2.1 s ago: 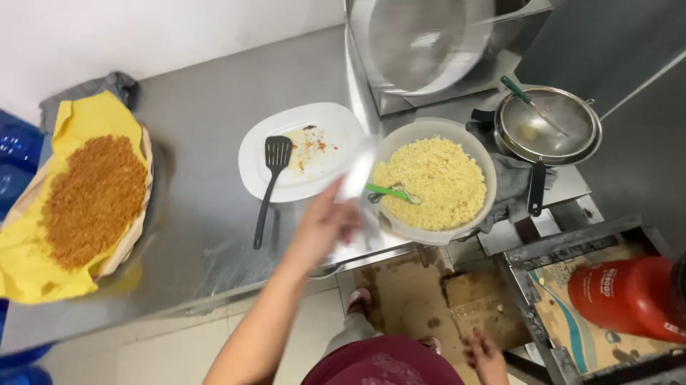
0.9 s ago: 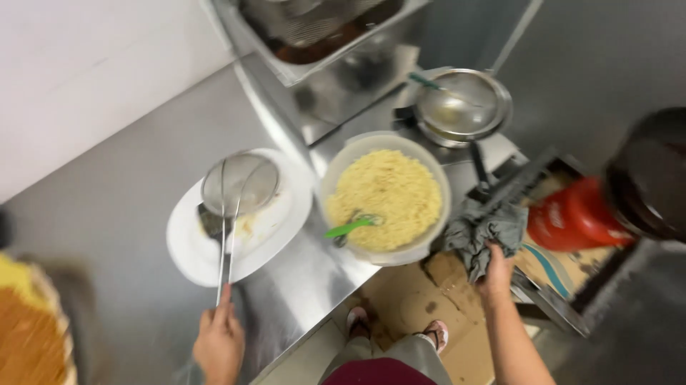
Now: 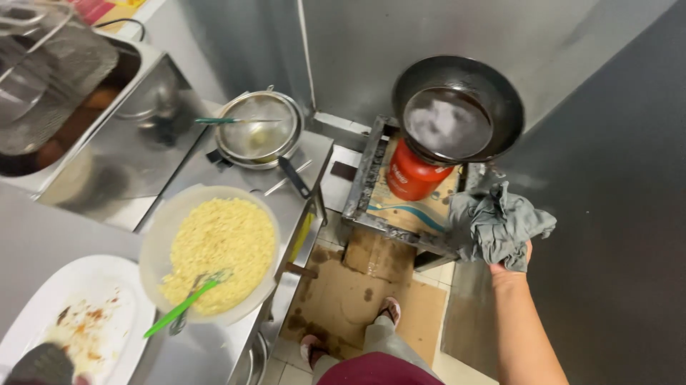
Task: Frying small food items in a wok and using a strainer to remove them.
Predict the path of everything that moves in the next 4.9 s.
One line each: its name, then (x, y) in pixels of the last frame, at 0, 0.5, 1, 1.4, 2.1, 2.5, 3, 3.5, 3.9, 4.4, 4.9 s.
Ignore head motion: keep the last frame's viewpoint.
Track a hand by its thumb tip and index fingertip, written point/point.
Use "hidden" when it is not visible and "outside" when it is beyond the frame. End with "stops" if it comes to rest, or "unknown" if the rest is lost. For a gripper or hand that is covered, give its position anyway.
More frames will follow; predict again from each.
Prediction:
long-handled mesh skimmer: (280, 184) (402, 110) (509, 61) (610, 103) (455, 116) (439, 120) (449, 111) (453, 121) (467, 110) (453, 121) (452, 120)
grey cloth: (499, 225) (479, 239) (504, 219) (516, 195) (505, 168) (497, 174) (497, 175) (497, 179) (500, 178) (500, 178) (496, 182)
right hand: (482, 248)/(465, 239) (501, 233)/(483, 229) (495, 224)/(476, 223) (502, 197)/(492, 199) (489, 168)/(513, 175) (488, 173)/(503, 180) (486, 172)/(497, 180) (488, 174)/(495, 182) (488, 174)/(497, 183) (486, 175)/(492, 183) (483, 177)/(490, 185)

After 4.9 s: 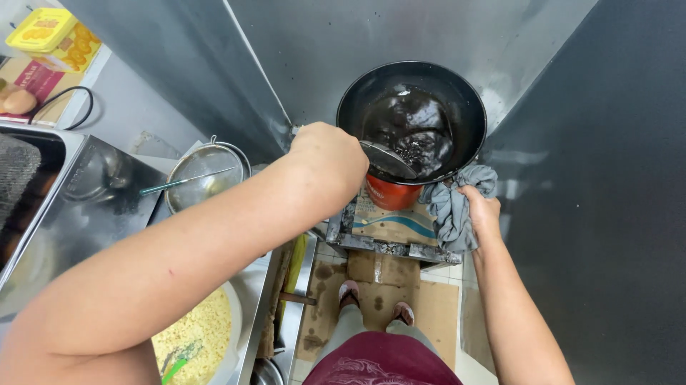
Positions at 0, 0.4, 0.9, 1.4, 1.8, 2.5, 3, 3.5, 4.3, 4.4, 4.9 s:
long-handled mesh skimmer: (384, 159) (389, 141) (386, 159) (397, 134) (404, 114) (388, 136) (392, 161) (409, 135) (392, 133) (391, 137) (373, 158)
left hand: (341, 166)/(335, 175) (351, 185)/(347, 187) (336, 165)/(333, 178) (359, 176)/(359, 175) (316, 117)/(329, 117) (352, 183)/(351, 180) (342, 159)/(332, 173) (365, 194)/(373, 170) (342, 184)/(349, 171) (338, 187)/(344, 175) (324, 164)/(323, 176)

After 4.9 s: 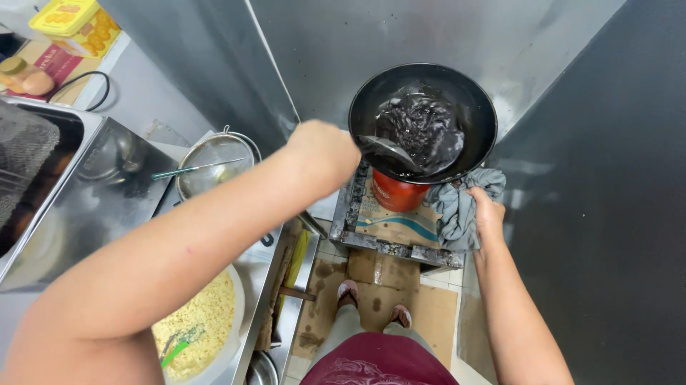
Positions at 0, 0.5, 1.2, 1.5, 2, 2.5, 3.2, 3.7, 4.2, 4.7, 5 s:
long-handled mesh skimmer: (386, 152) (402, 160) (399, 118) (408, 107) (409, 117) (402, 126) (401, 137) (403, 133) (401, 132) (414, 107) (408, 95)
left hand: (337, 155)/(335, 167) (359, 136)/(356, 145) (361, 162)/(363, 158) (367, 150)/(375, 135) (364, 168)/(370, 154) (359, 189)/(368, 166) (353, 193)/(363, 177) (354, 193)/(364, 174) (359, 196)/(365, 173) (344, 147)/(357, 127) (330, 140)/(343, 119)

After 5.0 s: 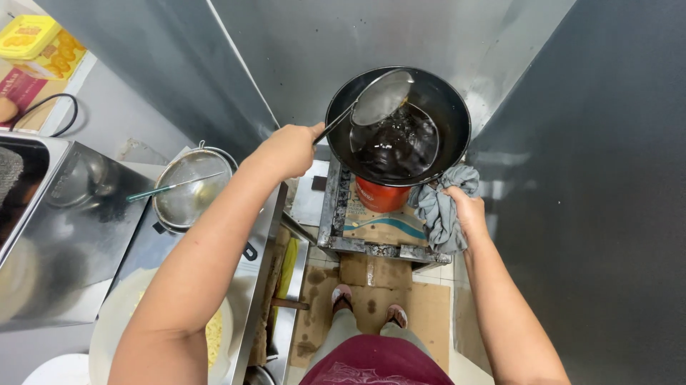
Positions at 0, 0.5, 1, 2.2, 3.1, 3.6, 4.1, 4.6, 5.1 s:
long-handled mesh skimmer: (379, 99) (358, 84) (390, 114) (355, 96) (417, 133) (354, 78) (378, 112) (422, 124) (394, 60)
grey cloth: (443, 205) (443, 205) (445, 205) (447, 207) (446, 207) (445, 205) (446, 207) (446, 208) (460, 216)
left hand: (306, 149)/(318, 127) (293, 144)/(302, 122) (333, 171)/(337, 158) (288, 146)/(301, 125) (347, 186)/(354, 169) (299, 156)/(307, 130) (333, 177)/(337, 157) (369, 195)/(372, 177) (343, 186)/(342, 153)
right hand: (436, 189)/(449, 191) (436, 188)/(449, 193) (437, 189)/(450, 190) (439, 188)/(453, 190) (435, 189)/(450, 191) (436, 189)/(451, 190) (438, 190)/(454, 191) (437, 190)/(452, 190) (448, 191)/(463, 198)

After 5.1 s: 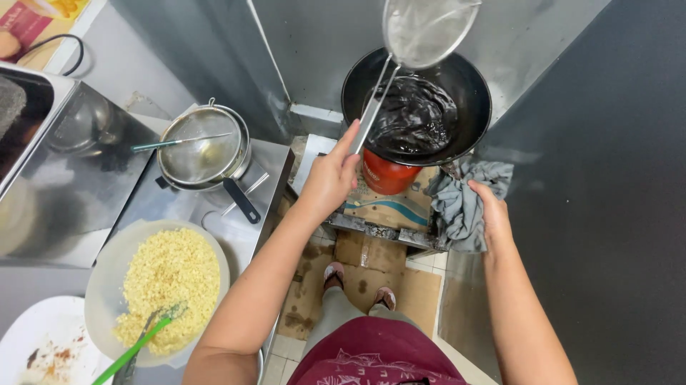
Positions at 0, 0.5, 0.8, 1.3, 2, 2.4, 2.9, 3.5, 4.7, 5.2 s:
long-handled mesh skimmer: (423, 30) (380, 75) (394, 87) (379, 92) outside (64, 349) (67, 352) (59, 371) stops
grey cloth: (466, 203) (473, 253) (460, 262) (423, 279) (305, 345) outside outside outside stops
left hand: (354, 159)/(357, 125) (346, 189)/(342, 165) (352, 205)/(351, 181) (355, 193)/(353, 168) outside outside outside (145, 356)/(111, 338) unknown
right hand: (458, 176)/(471, 187) (465, 227)/(470, 233) (463, 242)/(460, 241) (415, 261)/(405, 262) (287, 349)/(294, 338) outside outside (288, 337)/(287, 318) (420, 167)/(425, 165) (416, 166)/(423, 167)

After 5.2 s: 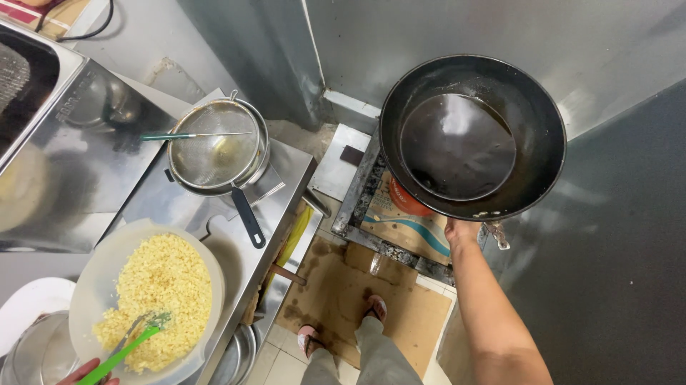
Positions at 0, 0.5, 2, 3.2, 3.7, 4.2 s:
green silicone spatula: (123, 353) (123, 353) (179, 313) (169, 307) (213, 264) (241, 238)
metal spoon: (128, 335) (128, 335) (115, 280) (115, 337) (130, 343) (111, 354)
right hand: (450, 196)/(458, 200) (420, 225)/(421, 224) (167, 315)/(166, 315) (169, 309)/(171, 315) unknown

